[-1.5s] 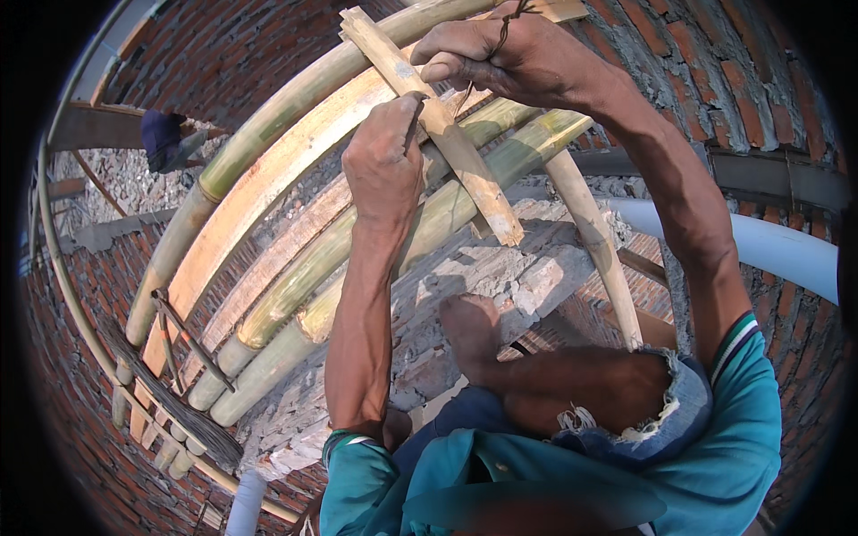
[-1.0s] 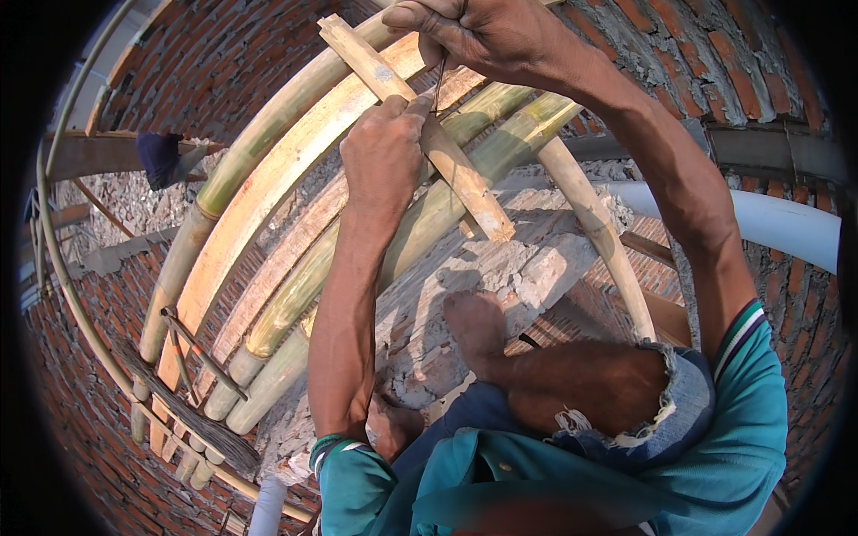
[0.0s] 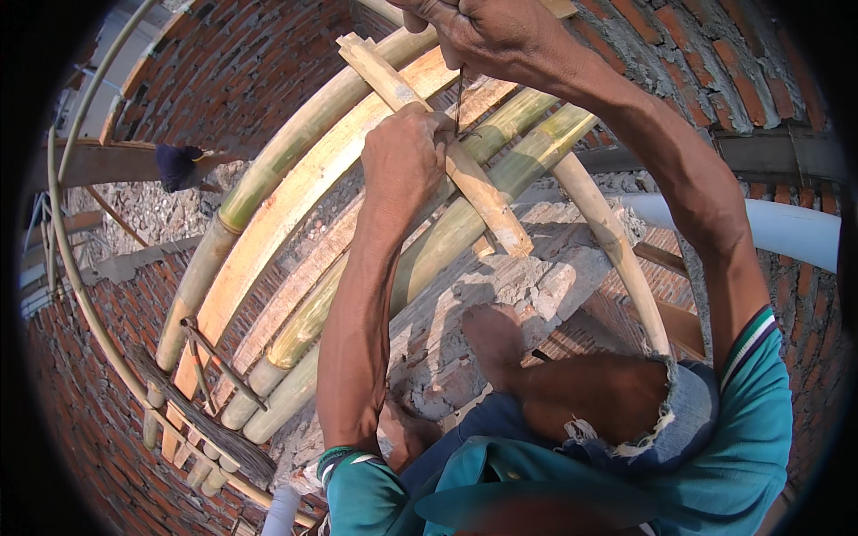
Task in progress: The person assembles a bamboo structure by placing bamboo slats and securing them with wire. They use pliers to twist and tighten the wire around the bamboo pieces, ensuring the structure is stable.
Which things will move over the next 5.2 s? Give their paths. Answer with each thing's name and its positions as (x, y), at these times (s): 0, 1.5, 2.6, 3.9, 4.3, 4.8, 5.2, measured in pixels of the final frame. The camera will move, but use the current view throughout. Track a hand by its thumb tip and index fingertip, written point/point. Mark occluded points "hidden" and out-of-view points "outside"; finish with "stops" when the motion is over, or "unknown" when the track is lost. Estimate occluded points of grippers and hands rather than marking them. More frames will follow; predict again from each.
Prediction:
dark tie wire: (460, 87) (416, 95) (450, 137) (462, 138) (437, 135) (437, 135) hidden
short flat bamboo slat: (440, 141) (449, 147) (441, 143) (448, 135) (443, 132) (437, 132) (420, 144)
left hand: (440, 140)/(446, 132) (448, 135)/(439, 128) (439, 144)/(427, 117) (478, 214)/(493, 202) (492, 207)/(492, 198) (495, 200)/(501, 194) (509, 262)/(502, 245)
right hand: outside/(410, 25) (460, 132)/(479, 143) (463, 134)/(457, 118) (469, 132)/(468, 122) (415, 128)/(425, 93) (409, 132)/(406, 87) (417, 123)/(408, 79)

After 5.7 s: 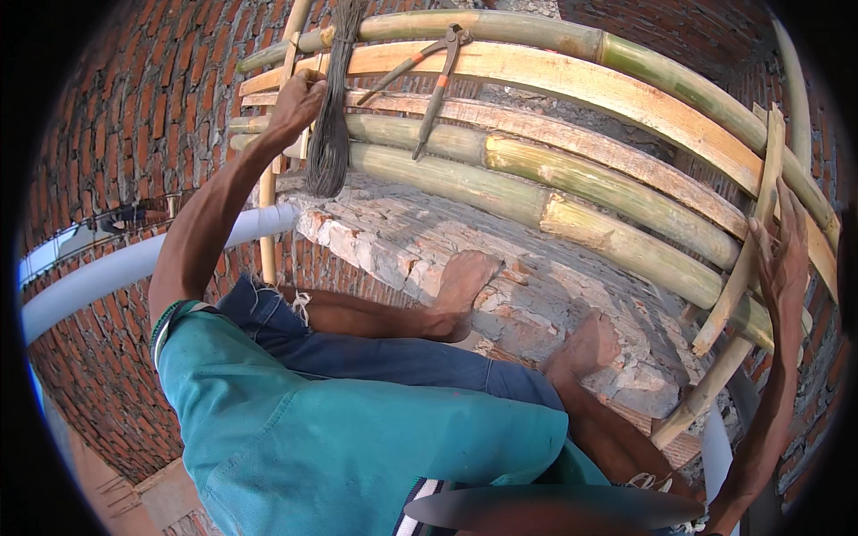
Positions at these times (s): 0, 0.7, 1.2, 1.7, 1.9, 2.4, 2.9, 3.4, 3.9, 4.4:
dark tie wire: hidden hidden hidden hidden hidden (304, 178) (297, 197) (297, 198) hidden hidden
left hand: (327, 81)/(320, 86) (304, 191)/(303, 185) (281, 184)/(285, 182) (281, 187)/(289, 186) (297, 190)/(298, 185) (306, 189)/(303, 189) (299, 204)/(296, 207) (292, 208)/(291, 209) (303, 310)/(303, 313) (262, 327)/(272, 330)
right hand: (758, 220)/(780, 183) (641, 219)/(616, 173) (641, 221)/(614, 178) (645, 220)/(619, 181) (645, 219)/(619, 180) (649, 219)/(619, 180) (564, 190)/(519, 170) (363, 175)/(331, 165) (353, 173)/(345, 164) (349, 168)/(334, 139)

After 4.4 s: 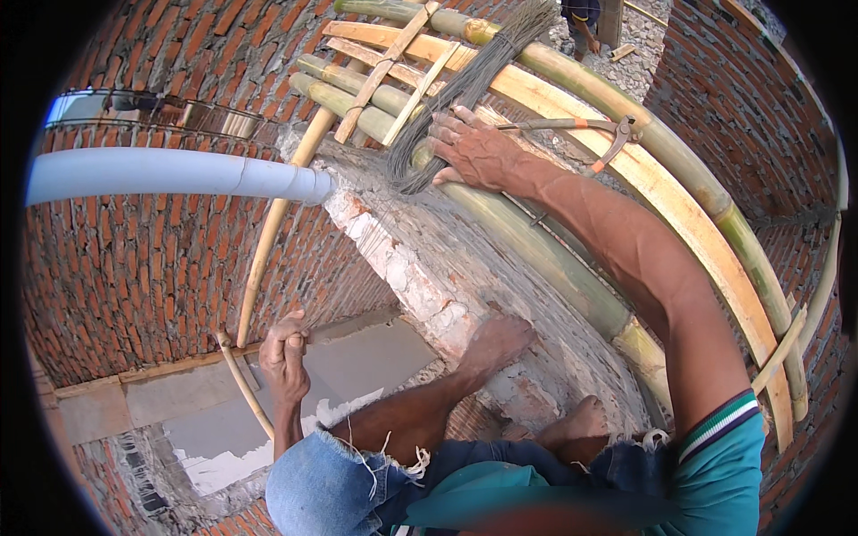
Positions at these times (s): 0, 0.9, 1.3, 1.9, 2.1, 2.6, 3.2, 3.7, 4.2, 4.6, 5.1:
dark tie wire: hidden (206, 287) (363, 289) (561, 336) (628, 317) (663, 346) (659, 339) (699, 383) (740, 462) (679, 387) (669, 355)
left hand: (282, 332)/(290, 335) (113, 306)/(124, 299) (261, 281)/(262, 278) (552, 333)/(554, 333) (606, 310)/(593, 314) (652, 342)/(644, 340) (652, 332)/(642, 336) (823, 299)/(817, 315) unknown
right hand: (434, 183)/(428, 140) (421, 164)/(420, 129) (487, 308)/(484, 305) (576, 357)/(574, 330) (651, 328)/(687, 290) (677, 361)/(686, 337) (673, 351)/(661, 329) (654, 409)/(625, 360) (611, 535)/(602, 528) (702, 461)/(696, 436) (697, 459)/(703, 420)

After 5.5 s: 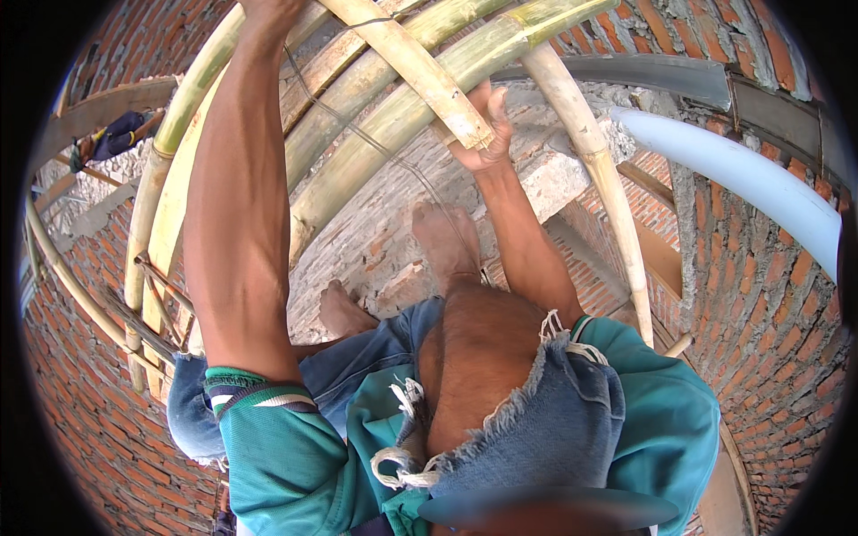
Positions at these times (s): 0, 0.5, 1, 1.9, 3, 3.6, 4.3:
dark tie wire: (359, 134) (370, 135) (362, 130) (405, 179) (501, 129) (479, 113) (481, 106)
thick green bamboo pole: (342, 174) (347, 187) (346, 196) (319, 224) stops
left hand: outside outside outside (281, 88)/(296, 80) (402, 110)/(396, 110) (371, 116)/(364, 134) (397, 107)/(397, 95)
right hand: (508, 89)/(459, 51) (527, 79)/(474, 52) (547, 72)/(505, 56) (505, 251)/(488, 243) (579, 172)/(574, 166) (472, 120)/(461, 113) (473, 112)/(468, 98)

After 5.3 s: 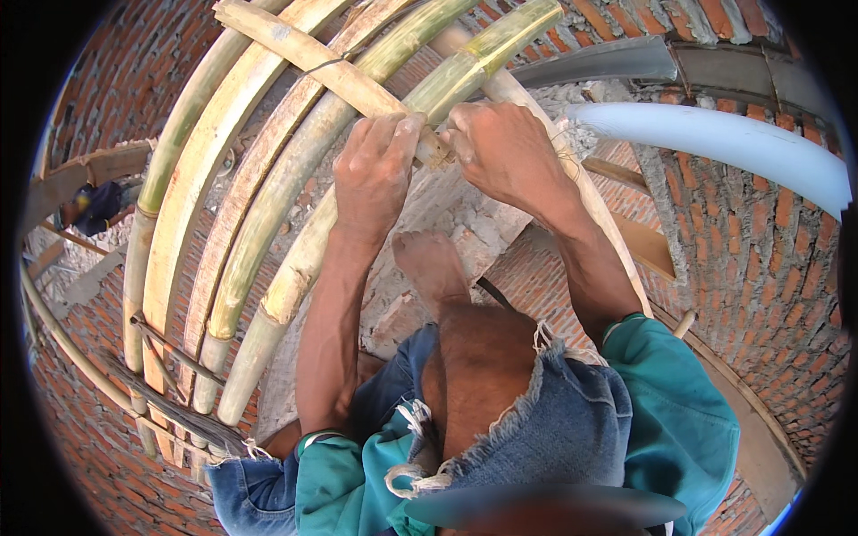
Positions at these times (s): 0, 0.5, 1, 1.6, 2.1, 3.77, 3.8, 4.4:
dark tie wire: (442, 139) (449, 139) (423, 127) (455, 117) (451, 146) (376, 110) (359, 97) (360, 73)
left hand: (407, 142)/(418, 119) (418, 153)/(426, 125) (433, 142)/(429, 134) (424, 151)/(435, 125) (420, 150)/(437, 124) (444, 123)/(413, 113) (443, 122)/(414, 113) (382, 89)/(406, 93)
right hand: (466, 143)/(472, 138) (493, 158)/(487, 144) (459, 117)/(450, 111) (469, 119)/(475, 113) (482, 152)/(470, 144) (430, 84)/(438, 73) (453, 76)/(459, 65) (144, 270)/(124, 282)

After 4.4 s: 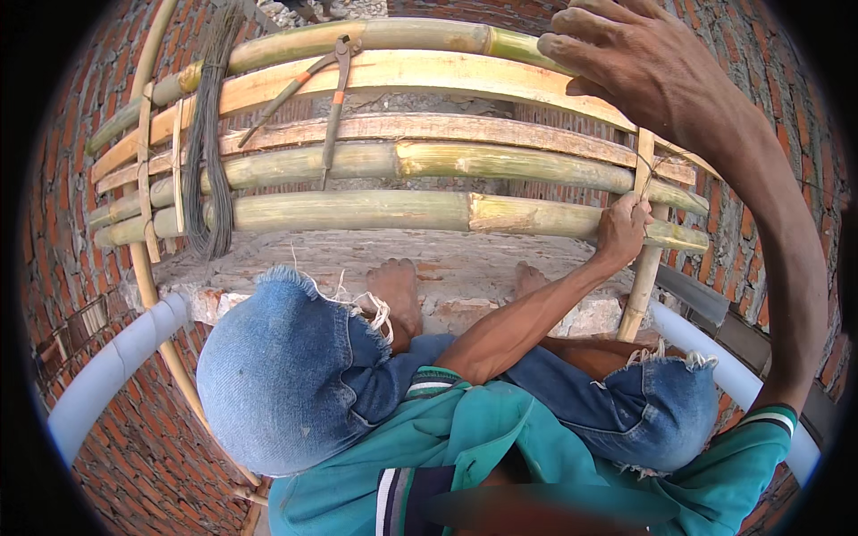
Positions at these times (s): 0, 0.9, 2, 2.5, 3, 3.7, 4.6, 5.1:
dark tie wire: (646, 185) (557, 139) (592, 147) (642, 175) stops
orange-banded pliers: (322, 88) (320, 40) (730, 191) (689, 187) (682, 175) (674, 170) (672, 101) (643, 75)
short flat bamboo slat: (643, 161) (643, 161) (643, 161) (643, 161) (643, 161) (605, 153) stops
left hand: (643, 202)/(641, 214) (563, 132)/(578, 136) (541, 55)/(514, 97) (668, 201)/(649, 200) (683, 190)/(677, 191) (603, 250)/(572, 244) (623, 245)/(597, 244) (621, 246)/(601, 239)
right hand: (588, 101)/(570, 72) (328, 32)/(310, 31) (719, 196)/(722, 193) (697, 199)/(697, 196) (695, 184)/(691, 175) (692, 181)/(689, 181) (666, 87)/(657, 93) (633, 61)/(627, 67)

